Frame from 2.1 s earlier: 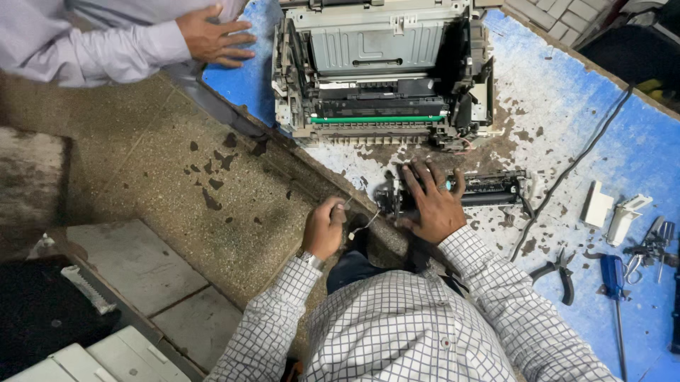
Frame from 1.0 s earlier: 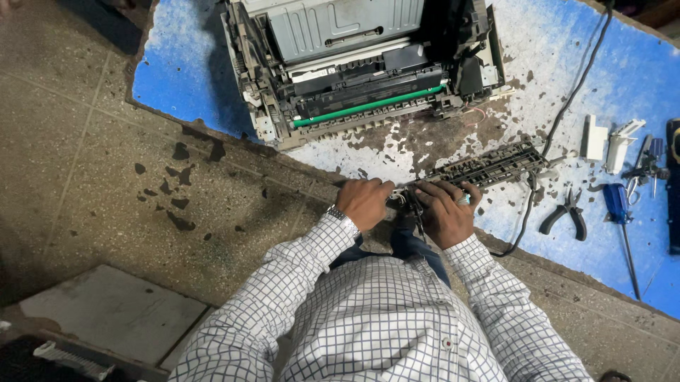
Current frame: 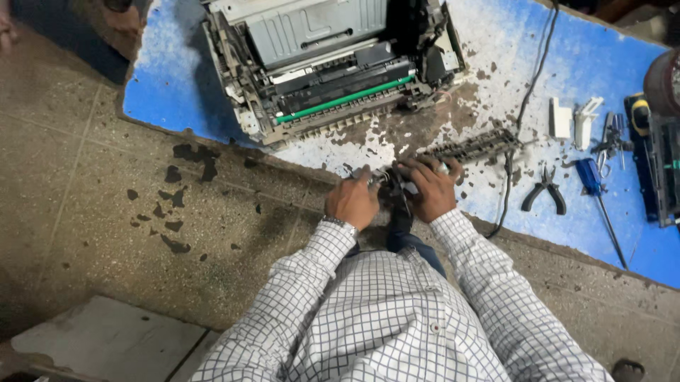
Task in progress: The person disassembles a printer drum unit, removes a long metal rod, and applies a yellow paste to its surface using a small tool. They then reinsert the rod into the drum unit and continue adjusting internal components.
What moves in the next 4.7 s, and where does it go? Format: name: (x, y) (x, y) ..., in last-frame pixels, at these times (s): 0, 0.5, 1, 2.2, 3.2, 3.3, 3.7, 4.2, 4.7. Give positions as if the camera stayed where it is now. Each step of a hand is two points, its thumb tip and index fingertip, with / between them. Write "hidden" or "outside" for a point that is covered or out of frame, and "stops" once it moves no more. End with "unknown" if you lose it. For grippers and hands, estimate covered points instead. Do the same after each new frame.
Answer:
black roller assembly (drum/fuser unit): (452, 155) (451, 134) (442, 136) (452, 120) (430, 120) (434, 120) (448, 132) (435, 138) (436, 140)
small dark metal bracket: hidden (391, 159) (450, 172) (659, 160) stops
left hand: (373, 192)/(365, 174) (384, 161)/(375, 155) (374, 161)/(376, 154) (480, 166)/(487, 158) (488, 107)/(474, 79) (494, 106)/(473, 87) (514, 148)/(505, 103) (507, 154)/(489, 113) (510, 156)/(488, 114)
right hand: (401, 190)/(401, 166) (389, 162)/(418, 130) (418, 180)/(432, 160) (544, 107)/(545, 97) (537, 120)/(526, 124) (531, 111)/(521, 119) (524, 114)/(520, 124) (515, 117)/(530, 128) (520, 110)/(537, 108)

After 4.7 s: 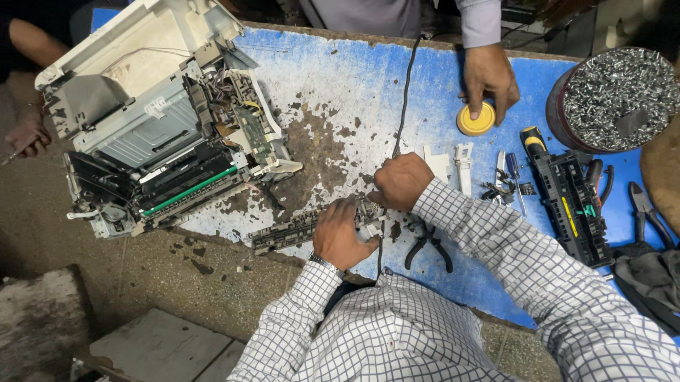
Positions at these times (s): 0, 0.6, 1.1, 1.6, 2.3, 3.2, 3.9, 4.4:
black roller assembly (drum/fuser unit): (308, 226) (307, 227) (302, 219) (300, 215) (306, 220) (305, 205) stops
black tube sleeve: hidden hidden hidden hidden hidden hidden (315, 228) (300, 229)
small silver metal lever: hidden hidden (398, 200) (387, 194) (424, 200) (425, 226) hidden hidden
left hand: (376, 240)/(351, 198) (378, 240)/(351, 199) (365, 219)/(352, 181) (356, 223)/(344, 180) (364, 208)/(353, 198) (368, 247)/(364, 235) (268, 246)/(255, 234) (261, 257)/(239, 238)
right hand: (371, 198)/(396, 189) (376, 200)/(393, 203) (388, 210)/(391, 197) (369, 201)/(380, 199) (416, 211)/(432, 193) (433, 242)/(435, 225) (370, 225)/(368, 204) (357, 229)/(361, 214)

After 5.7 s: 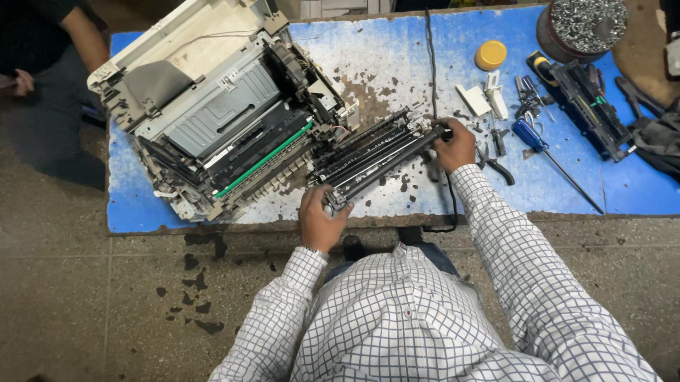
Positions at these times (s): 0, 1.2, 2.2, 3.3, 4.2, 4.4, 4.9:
black tube sleeve: (389, 166) (365, 193) (369, 188) (341, 205) (395, 166) (414, 159) (447, 152)
left hand: (350, 205)/(331, 189) (316, 216)/(331, 231) (312, 212)/(327, 225) (280, 244)/(295, 261) (332, 207)/(352, 222) (325, 217)/(346, 238) (306, 237)/(324, 266)
right hand: (431, 134)/(436, 124) (444, 166)/(439, 165) (431, 176)/(426, 181) (401, 166)/(394, 151) (410, 116)/(413, 149) (434, 112)/(433, 149) (482, 99)/(472, 140)

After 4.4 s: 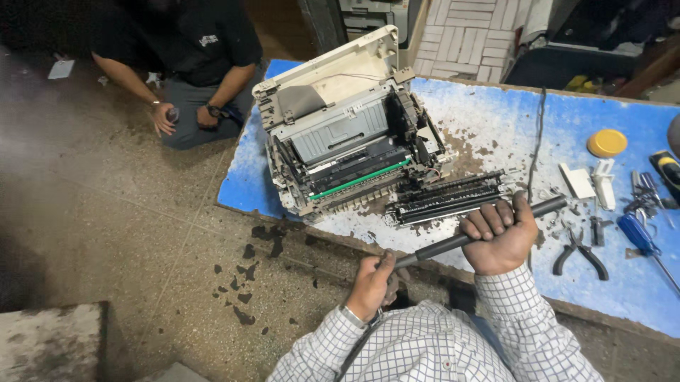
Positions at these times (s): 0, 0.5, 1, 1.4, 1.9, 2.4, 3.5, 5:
black tube sleeve: (491, 228) (528, 232) (571, 218) (583, 212) (597, 211) outside (670, 224) (670, 224)
long metal rod with wire: (404, 262) (402, 273) (412, 272) (442, 264) (467, 261) (472, 269) (484, 246) (497, 235)
left hand: (390, 253)/(402, 279) (367, 265)/(375, 297) (342, 276)/(354, 306) (371, 270)/(383, 300) (390, 275)/(404, 303) (413, 263)/(419, 285) (431, 256)/(414, 236) (411, 264)/(400, 252)
right hand: (523, 191)/(513, 224) (576, 192)/(557, 227) (666, 161)/(646, 193) outside/(659, 188) outside outside (644, 174)/(661, 157) outside

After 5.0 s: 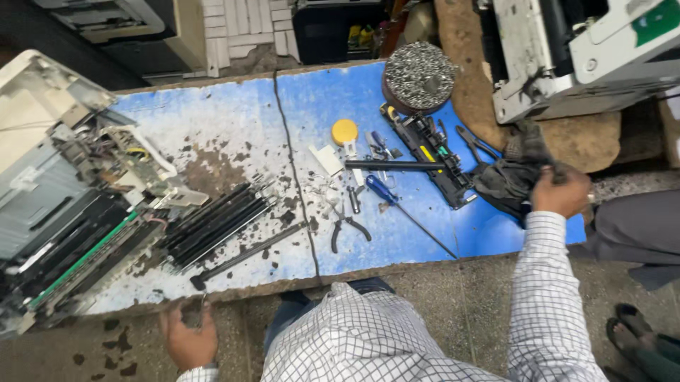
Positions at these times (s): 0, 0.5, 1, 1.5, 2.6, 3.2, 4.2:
long metal rod with wire: (251, 254) (251, 254) (253, 260) (256, 261) (260, 255) (250, 254) (264, 259)
grey cleaning rag: (512, 178) (504, 270) (290, 267) (298, 279) (252, 279) (335, 265) (506, 218)
left hand: (205, 306)/(186, 302) (232, 299)/(218, 286) (207, 309)/(190, 285) (205, 299)/(200, 278) (201, 297)/(199, 271) (208, 291)/(198, 273) (246, 291)/(239, 271)
right hand: (548, 160)/(577, 165) (483, 247)/(492, 245) (286, 255)/(289, 248) (264, 267)/(262, 256) (236, 287)/(229, 276) (342, 264)/(348, 252) (334, 157)/(346, 131)

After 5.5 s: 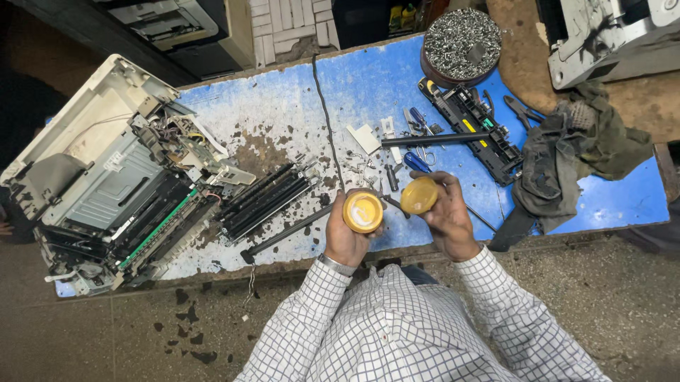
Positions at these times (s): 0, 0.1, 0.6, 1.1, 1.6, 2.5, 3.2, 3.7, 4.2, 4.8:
long metal rod with wire: (295, 227) (295, 227) (295, 227) (295, 227) (295, 227) (295, 227) (295, 227) (295, 227) (303, 240) (303, 249)
small yellow paste jar: (362, 212) (360, 216) (336, 239) (378, 249) (354, 280) (267, 300) (244, 280) (242, 250) (230, 255) (230, 255)
yellow jar lid: (419, 196) (434, 209) (428, 212) (449, 217) stops
left hand: (337, 193)/(368, 196) (335, 197)/(369, 199) (313, 221)/(344, 225) (356, 230)/(375, 220) (338, 267)/(356, 238) (278, 310)/(274, 268) (262, 288)/(236, 257) (261, 257)/(238, 256) (280, 268)/(258, 256) (296, 284)/(281, 255)
right hand: (421, 215)/(428, 179) (428, 212)/(434, 184) (424, 210)/(435, 200) (372, 287)/(399, 255) (354, 303)/(374, 279) (302, 301)/(288, 283) (322, 295)/(325, 257) (362, 250)/(367, 219) (367, 238)/(373, 207) (362, 243)/(372, 205)

